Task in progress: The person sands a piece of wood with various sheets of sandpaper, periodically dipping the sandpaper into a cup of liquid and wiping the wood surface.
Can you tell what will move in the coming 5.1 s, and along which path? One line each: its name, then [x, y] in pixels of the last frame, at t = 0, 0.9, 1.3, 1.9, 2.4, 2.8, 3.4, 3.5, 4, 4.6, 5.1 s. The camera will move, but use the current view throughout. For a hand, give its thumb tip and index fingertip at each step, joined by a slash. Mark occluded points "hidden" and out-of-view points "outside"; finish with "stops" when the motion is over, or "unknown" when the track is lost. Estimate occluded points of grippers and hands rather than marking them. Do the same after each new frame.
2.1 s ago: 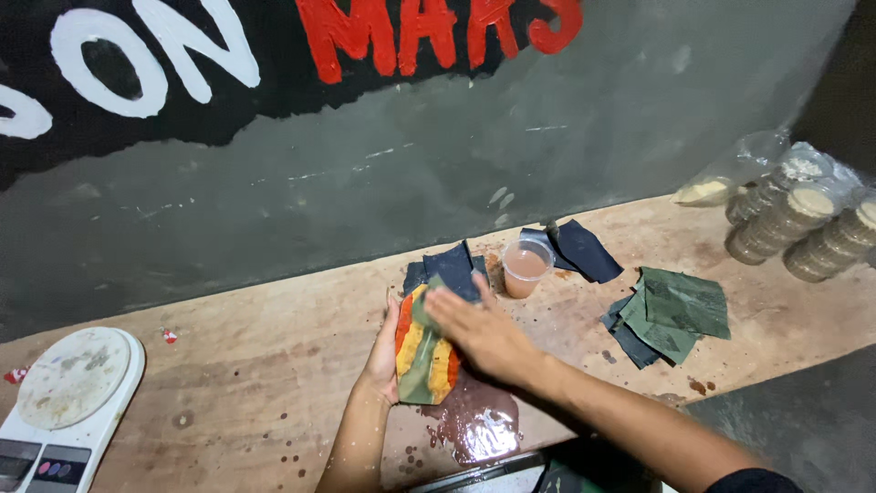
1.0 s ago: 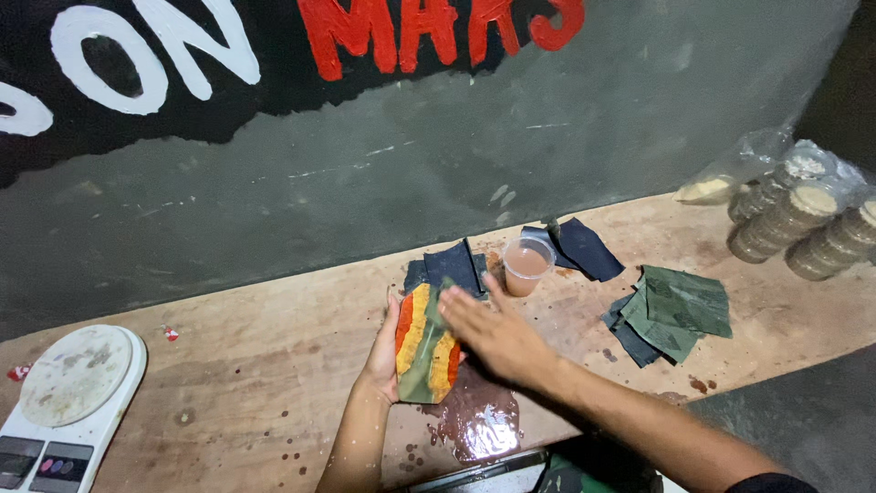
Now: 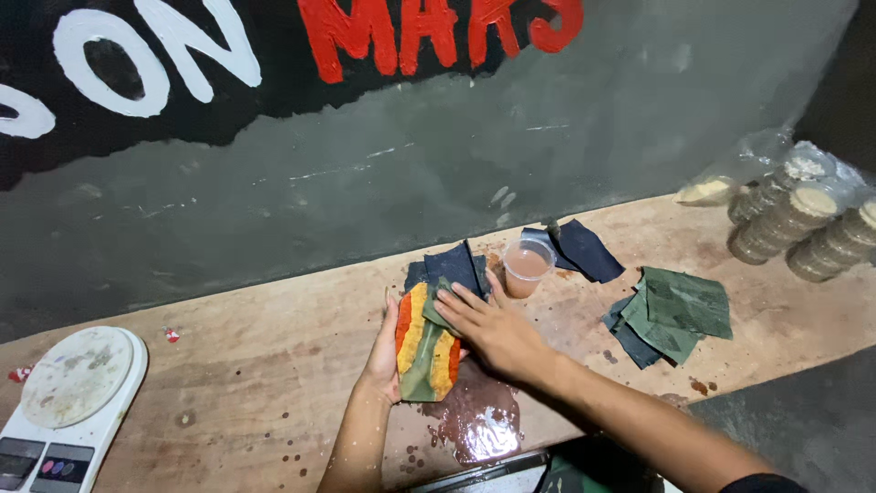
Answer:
folded green-backed sandpaper piece: [442, 304] [435, 336] [424, 373] [439, 333] [439, 334] [428, 364] [431, 343] [439, 300] [431, 313] [443, 305] [445, 322]
left hand: [393, 292]/[448, 300] [393, 293]/[449, 293] [393, 296]/[449, 318] [378, 297]/[427, 307] [381, 293]/[434, 304] [392, 298]/[446, 310] [374, 303]/[416, 313] [387, 298]/[438, 310] [384, 297]/[441, 312] [392, 295]/[449, 298] [386, 295]/[441, 294]
right hand: [455, 349]/[439, 308] [474, 343]/[427, 337] [447, 398]/[410, 383] [468, 352]/[431, 335] [465, 353]/[431, 339] [454, 383]/[420, 366] [461, 354]/[420, 345] [470, 325]/[433, 307] [460, 333]/[424, 318] [477, 333]/[438, 308] [483, 348]/[440, 324]

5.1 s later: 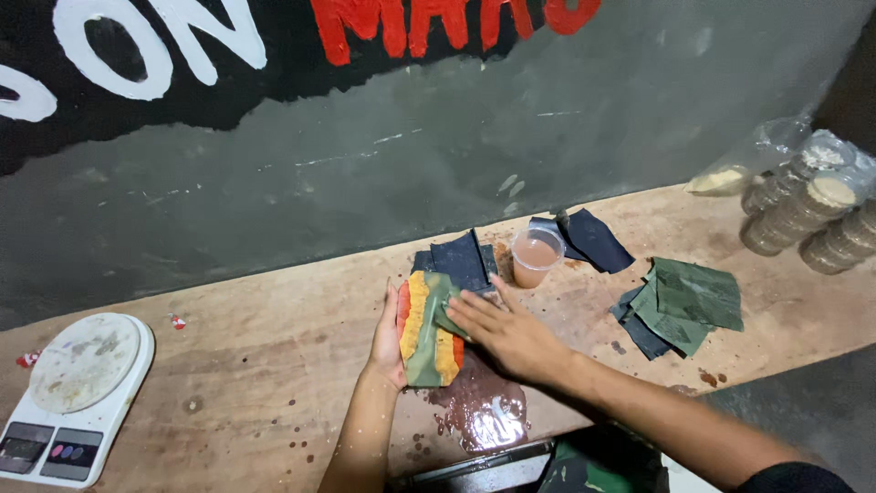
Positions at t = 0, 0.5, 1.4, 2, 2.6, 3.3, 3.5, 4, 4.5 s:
folded green-backed sandpaper piece: [452, 311] [449, 299] [426, 358] [439, 334] [448, 303] [440, 349] [438, 351] [429, 333] [450, 291]
left hand: [392, 283]/[448, 283] [389, 283]/[438, 290] [398, 288]/[453, 312] [394, 284]/[406, 293] [397, 284]/[453, 289] [391, 284]/[425, 284] [396, 286]/[441, 293] [393, 286]/[405, 288] [400, 285]/[463, 302]
right hand: [490, 338]/[446, 313] [473, 322]/[443, 301] [449, 382]/[414, 367] [472, 348]/[428, 340] [485, 330]/[441, 306] [476, 370]/[431, 355] [469, 370]/[429, 358] [465, 352]/[416, 339] [470, 285]/[456, 257]

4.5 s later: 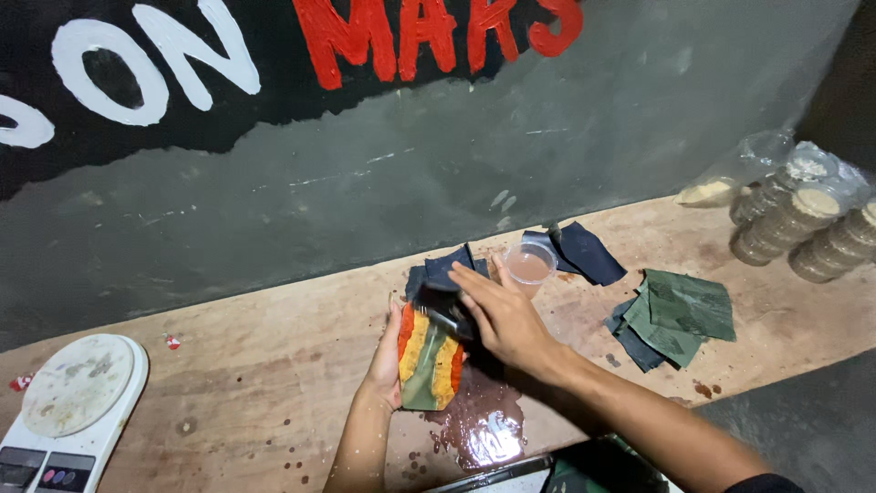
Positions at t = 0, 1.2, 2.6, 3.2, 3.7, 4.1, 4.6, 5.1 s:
folded green-backed sandpaper piece: [443, 307] [428, 323] [470, 303] [438, 309] [431, 333] [422, 375] [420, 387] [417, 365]
left hand: [394, 302]/[458, 317] [392, 303]/[449, 311] [396, 298]/[447, 307] [397, 297]/[448, 304] [390, 300]/[401, 303] [395, 300]/[449, 321] [387, 299]/[447, 314] [390, 293]/[454, 310]
right hand: [464, 300]/[449, 273] [456, 342]/[420, 327] [469, 312]/[464, 310] [466, 324]/[432, 302] [470, 349]/[418, 336] [447, 396]/[411, 380] [457, 400]/[411, 393] [445, 384]/[408, 364]

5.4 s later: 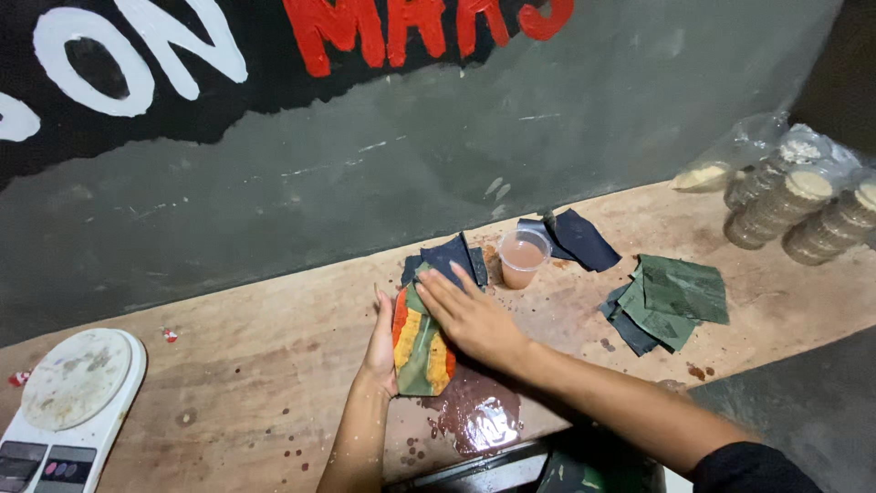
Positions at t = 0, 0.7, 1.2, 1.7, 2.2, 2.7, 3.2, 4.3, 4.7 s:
folded green-backed sandpaper piece: [424, 288] [432, 375] [429, 363] [422, 348] [428, 315] [422, 303] [429, 298] [444, 296] [425, 372]
left hand: [380, 288]/[442, 295] [386, 292]/[450, 307] [384, 293]/[439, 299] [380, 292]/[389, 297] [383, 290]/[394, 292] [384, 291]/[412, 288] [389, 288]/[443, 289] [389, 288]/[442, 292] [387, 289]/[450, 311]
right hand: [450, 314]/[416, 290] [454, 400]/[420, 379] [460, 392]/[419, 367] [460, 365]/[409, 349] [471, 338]/[416, 316] [466, 331]/[410, 308] [462, 326]/[421, 299] [487, 317]/[436, 300] [449, 396]/[415, 373]

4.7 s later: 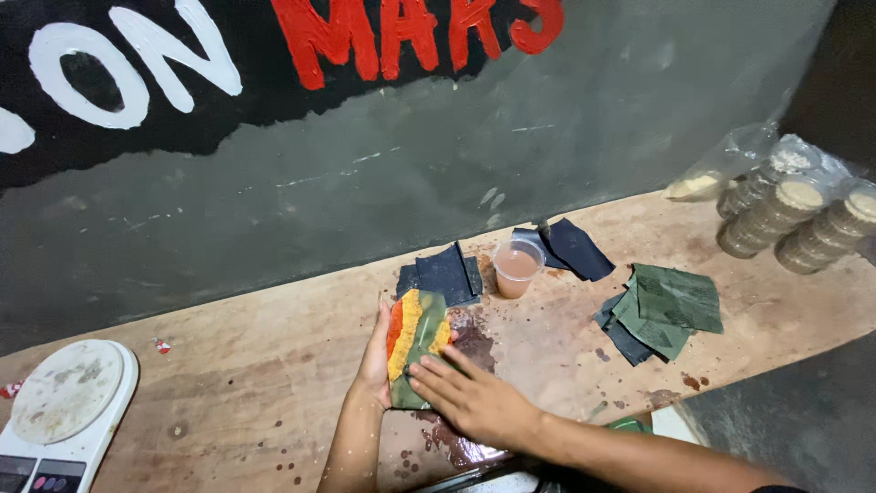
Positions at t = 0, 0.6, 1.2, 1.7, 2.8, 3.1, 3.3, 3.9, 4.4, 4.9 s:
folded green-backed sandpaper piece: [420, 383] [422, 366] [433, 338] [415, 371] [433, 386] [441, 352] [436, 380] [438, 358] [435, 364] [432, 377]
left hand: [382, 300]/[445, 322] [386, 300]/[436, 304] [379, 297]/[392, 300] [382, 302]/[435, 309] [390, 304]/[441, 314] [389, 303]/[429, 300] [389, 303]/[437, 310] [387, 303]/[409, 299] [385, 303]/[408, 299] [387, 304]/[437, 310]
right hand: [444, 407]/[409, 384] [466, 376]/[411, 370] [476, 350]/[423, 338] [445, 393]/[403, 374] [465, 407]/[417, 388] [477, 373]/[429, 352] [474, 396]/[421, 383] [483, 372]/[428, 359] [476, 382]/[425, 365] [476, 393]/[420, 378]

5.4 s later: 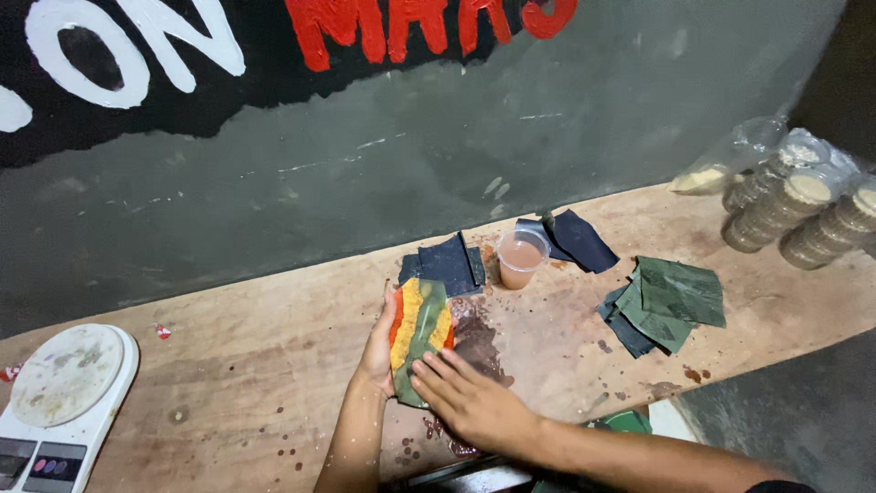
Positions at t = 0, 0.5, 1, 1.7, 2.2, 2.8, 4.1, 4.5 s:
folded green-backed sandpaper piece: [420, 382] [420, 370] [419, 348] [413, 353] [417, 361] [425, 349] [427, 293] [422, 329]
left hand: [390, 292]/[445, 304] [389, 291]/[436, 296] [386, 290]/[395, 283] [368, 297]/[407, 309] [386, 287]/[438, 301] [382, 287]/[432, 297] [382, 287]/[440, 295] [382, 287]/[397, 292]
right hand: [448, 406]/[410, 383] [444, 400]/[408, 377] [454, 368]/[407, 349] [441, 376]/[403, 356] [450, 381]/[409, 364] [458, 371]/[414, 350] [447, 317]/[422, 292] [449, 353]/[410, 331]

